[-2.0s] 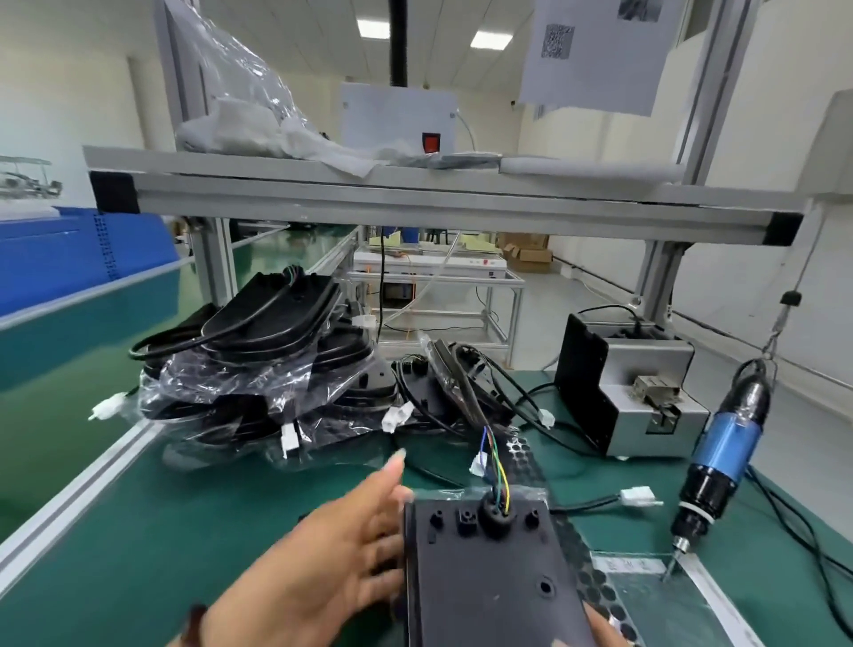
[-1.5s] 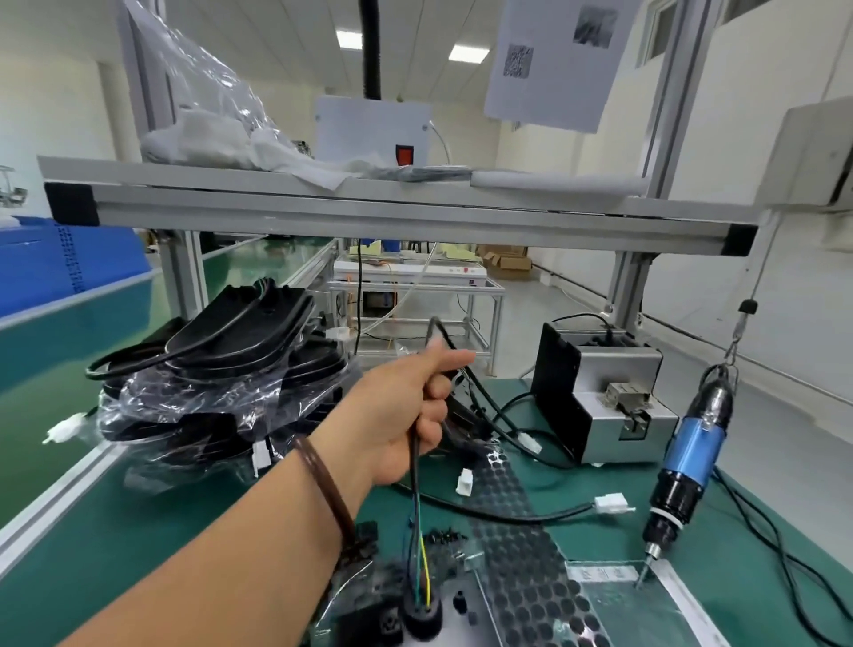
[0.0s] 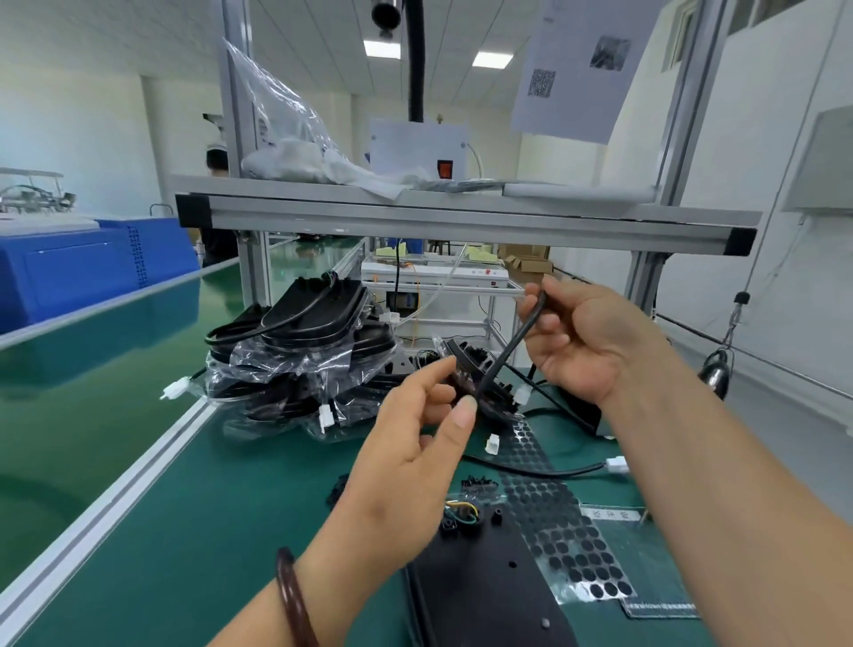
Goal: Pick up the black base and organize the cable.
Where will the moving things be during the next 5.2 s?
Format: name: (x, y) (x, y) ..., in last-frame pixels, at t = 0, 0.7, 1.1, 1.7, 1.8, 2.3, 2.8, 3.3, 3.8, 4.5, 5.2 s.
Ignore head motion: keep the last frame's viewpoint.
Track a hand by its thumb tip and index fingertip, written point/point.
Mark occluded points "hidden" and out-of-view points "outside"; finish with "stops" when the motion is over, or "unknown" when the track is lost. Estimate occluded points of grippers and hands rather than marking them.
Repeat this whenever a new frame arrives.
black cable with white connector: (509, 350) (505, 370) (442, 354) (417, 312) (424, 325) (506, 327) (505, 335) (473, 295) (474, 259) (440, 383) (446, 328)
left hand: (465, 398)/(463, 355) (445, 408)/(452, 472) (341, 371)/(334, 439) (386, 365)/(436, 365) (433, 411)/(464, 415) (488, 474)/(486, 505) (482, 474)/(485, 504) (459, 272)/(485, 293) (443, 242)/(437, 262) (410, 347)/(407, 365) (386, 337)/(389, 339)
right hand: (536, 284)/(529, 292) (556, 309)/(535, 317) (531, 374)/(530, 376) (425, 445)/(428, 454) (448, 431)/(443, 431) (479, 426)/(483, 428) (473, 447)/(475, 461) (447, 466)/(437, 454) (561, 324)/(525, 346) (528, 370)/(523, 374) (591, 267)/(576, 272)

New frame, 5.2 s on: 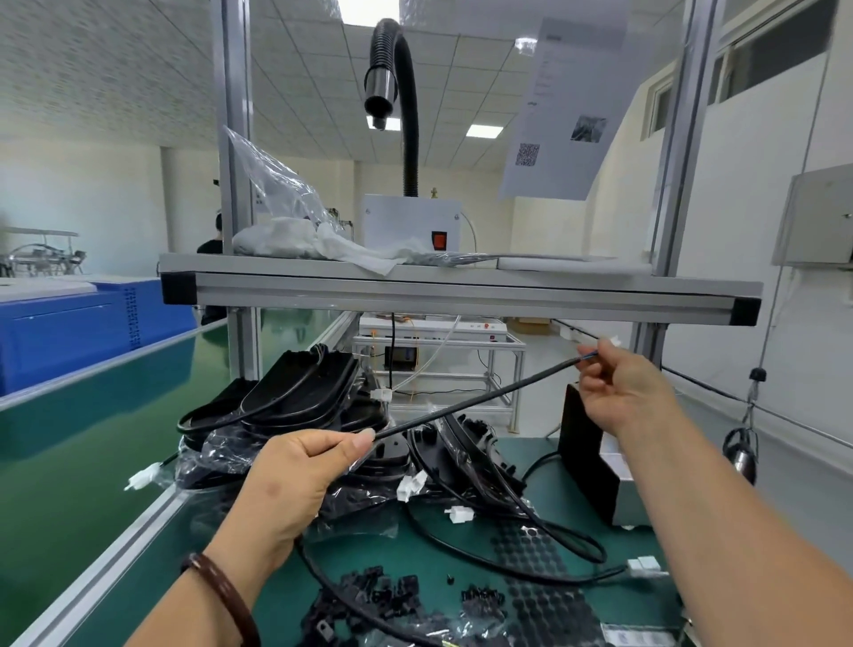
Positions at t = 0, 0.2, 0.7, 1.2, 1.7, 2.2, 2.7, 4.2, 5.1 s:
black cable with white connector: (440, 415) (444, 423) (461, 431) (480, 438) (431, 403) (385, 584) (374, 625) (424, 567) (377, 569)
left hand: (372, 435)/(376, 434) (379, 443)/(384, 443) (407, 452)/(410, 453) (436, 457)/(437, 456) (332, 450)/(338, 432) outside/(389, 641) outside outside outside/(470, 646)
right hand: (593, 342)/(578, 348) (610, 342)/(597, 348) (663, 338)/(651, 345) (707, 348)/(690, 355) (648, 454)/(648, 460) outside/(496, 638) outside/(492, 645) (583, 588)/(597, 596) (437, 577)/(428, 567)

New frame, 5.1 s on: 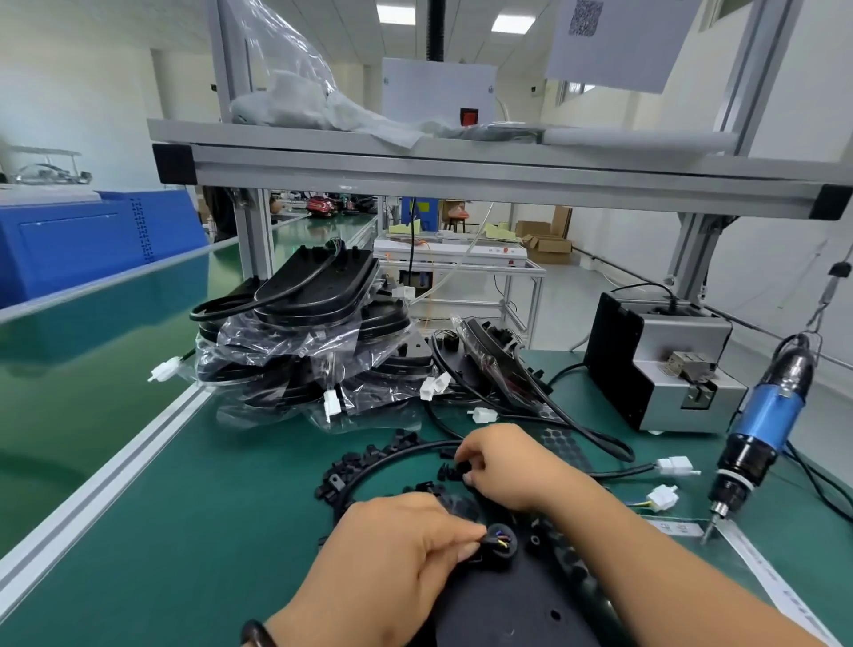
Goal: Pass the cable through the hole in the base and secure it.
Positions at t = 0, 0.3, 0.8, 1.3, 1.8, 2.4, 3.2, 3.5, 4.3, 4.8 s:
black cable with white connector: (407, 450) (412, 452) (418, 460) (423, 463) (439, 459) (455, 465) (463, 468) (467, 466) (473, 456) (461, 460)
small black cable clamp: hidden hidden (480, 483) (466, 507) (464, 515) (472, 536) (468, 546) (474, 545) stops
left hand: (485, 545)/(503, 522) (482, 546)/(500, 519) (472, 518)/(478, 515) (455, 516)/(477, 516) (467, 510)/(472, 516) (462, 542)/(464, 512) (457, 528)/(466, 505) (467, 532)/(468, 505) (488, 544)/(481, 541) (480, 520)/(474, 552)
right hand: (462, 467)/(452, 460) (465, 469)/(479, 471) (475, 476)/(475, 464) (463, 494)/(464, 485) (457, 501)/(458, 501) (459, 512)/(467, 520) (463, 525)/(465, 529) (465, 520)/(474, 514) (543, 483)/(536, 488) (515, 480)/(513, 488)

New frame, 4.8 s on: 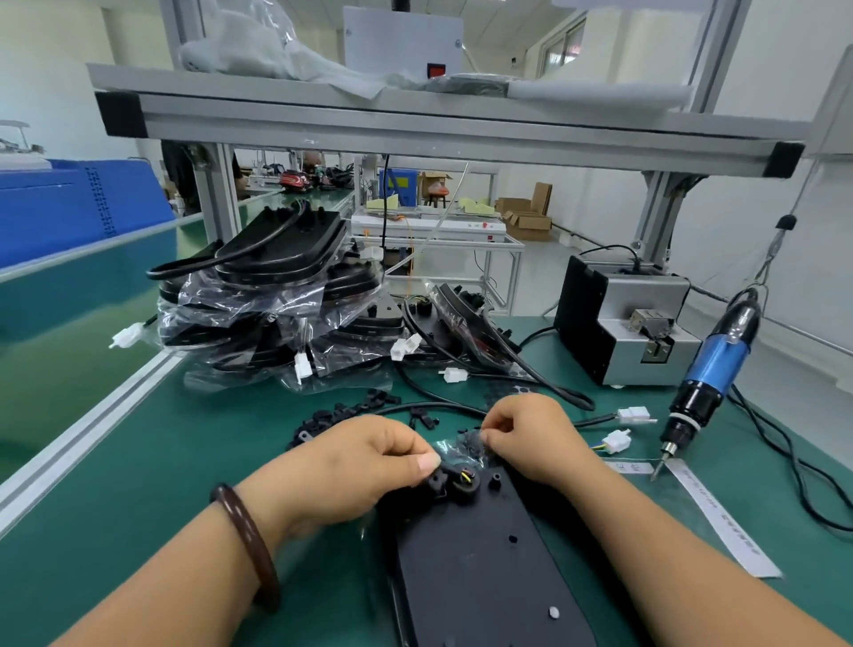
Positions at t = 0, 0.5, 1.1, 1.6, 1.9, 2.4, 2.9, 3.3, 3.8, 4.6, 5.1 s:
black cable with white connector: (424, 404) (420, 408) (421, 407) (425, 408) (427, 408) (417, 416) (393, 416) (393, 417) (407, 409) (439, 399) (410, 405)
blue and black electric screwdriver: (713, 367) (713, 367) (713, 367) (713, 367) (713, 367) (713, 367) (713, 367) (713, 367) (713, 367) (710, 368) (774, 294)
left hand: (442, 458)/(435, 487) (436, 452)/(429, 486) (433, 450)/(432, 482) (428, 455)/(423, 478) (430, 456)/(421, 484) (446, 505)/(417, 483) (483, 586)/(430, 459) (479, 582)/(435, 438) (450, 495)/(457, 464) (464, 504)/(458, 464) (452, 497)/(445, 467)
right hand: (482, 430)/(480, 437) (439, 465)/(435, 465) (438, 456)/(435, 458) (437, 467)/(449, 472) (440, 458)/(449, 475) (440, 472)/(445, 482) (438, 476)/(448, 490) (442, 485)/(447, 489) (456, 488)/(441, 483) (713, 336)/(684, 364) (841, 275)/(805, 282)

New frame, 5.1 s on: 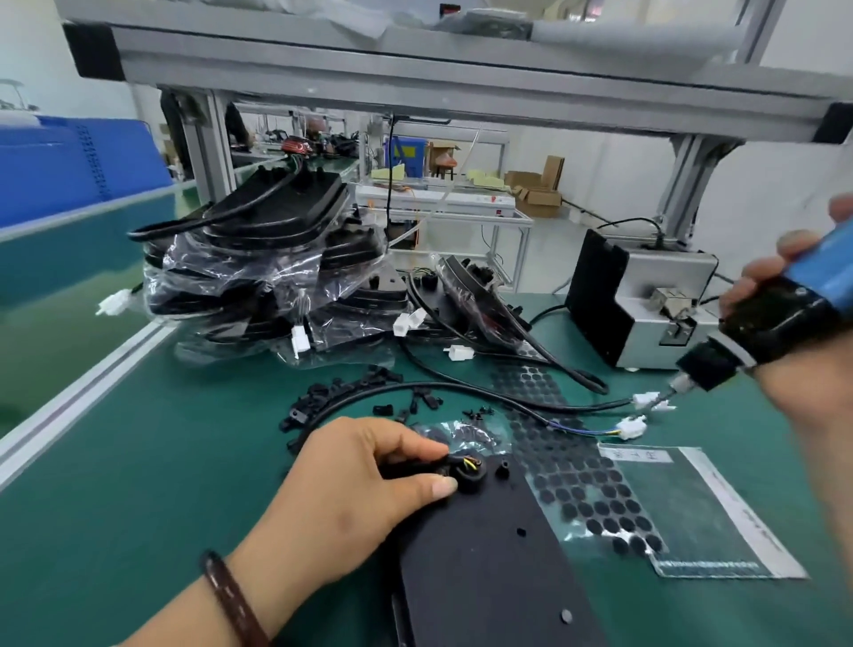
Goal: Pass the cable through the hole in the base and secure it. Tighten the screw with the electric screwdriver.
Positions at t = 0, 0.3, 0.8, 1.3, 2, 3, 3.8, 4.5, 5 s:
black cable with white connector: (413, 386) (405, 386) stops
blue and black electric screwdriver: (820, 273) (652, 240) (552, 272) (562, 275) (576, 272) (544, 268) (512, 256) (487, 254) (493, 265)
left hand: (456, 486)/(450, 453) (456, 484)/(449, 452) (455, 487)/(451, 452) (459, 487)/(458, 439) (459, 488)/(453, 454) (459, 489)/(454, 452) (452, 497)/(458, 452) (454, 488)/(441, 463) (449, 494)/(439, 481)
right hand: outside outside/(729, 4) (560, 243)/(508, 240) (547, 275)/(473, 218) (518, 241)/(505, 232) (494, 233)/(484, 233) (460, 243)/(431, 197) (423, 240)/(426, 233) (444, 260)/(415, 235)

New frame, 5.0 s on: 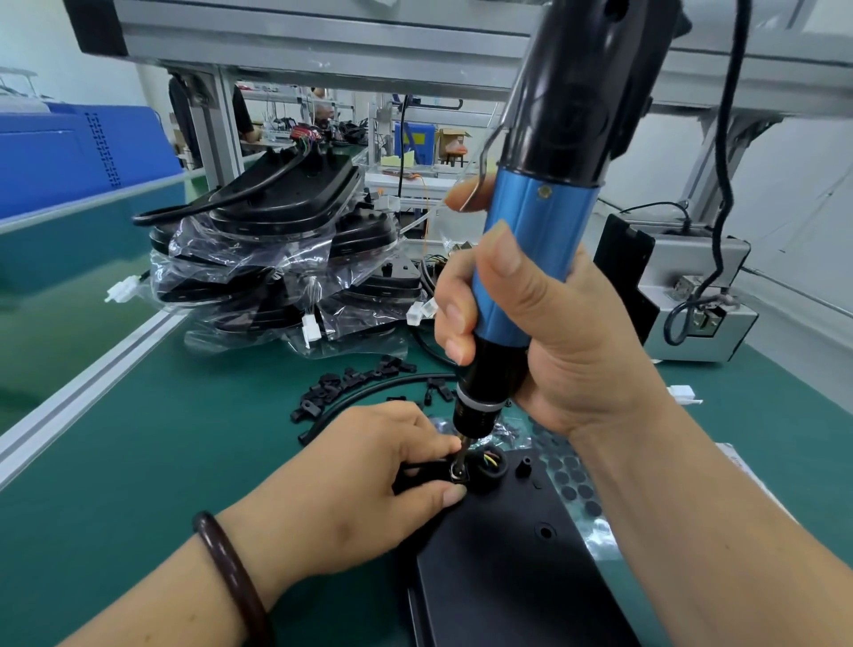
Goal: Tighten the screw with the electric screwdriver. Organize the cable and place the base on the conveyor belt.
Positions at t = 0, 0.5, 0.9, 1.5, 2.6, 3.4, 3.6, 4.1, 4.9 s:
black cable with white connector: (420, 376) (419, 376) (420, 378) (440, 383) (463, 368) (559, 399) stops
blue and black electric screwdriver: (536, 240) (542, 238) (552, 234) (692, 231) (781, 345) (841, 359) stops
left hand: (468, 490)/(457, 477) (475, 486)/(459, 471) (473, 485)/(470, 459) (471, 491)/(475, 448) (479, 451)/(470, 466) (528, 394)/(522, 389) (514, 387)/(507, 390) (508, 380)/(529, 371) (539, 411)/(552, 401)
right hand: (476, 237)/(438, 213) (486, 235)/(443, 214) (487, 229)/(465, 227) (692, 150)/(627, 173) (808, 292)/(726, 331) (663, 337)/(654, 309) (539, 458)/(542, 436) (535, 493)/(545, 406) (534, 457)/(543, 376)

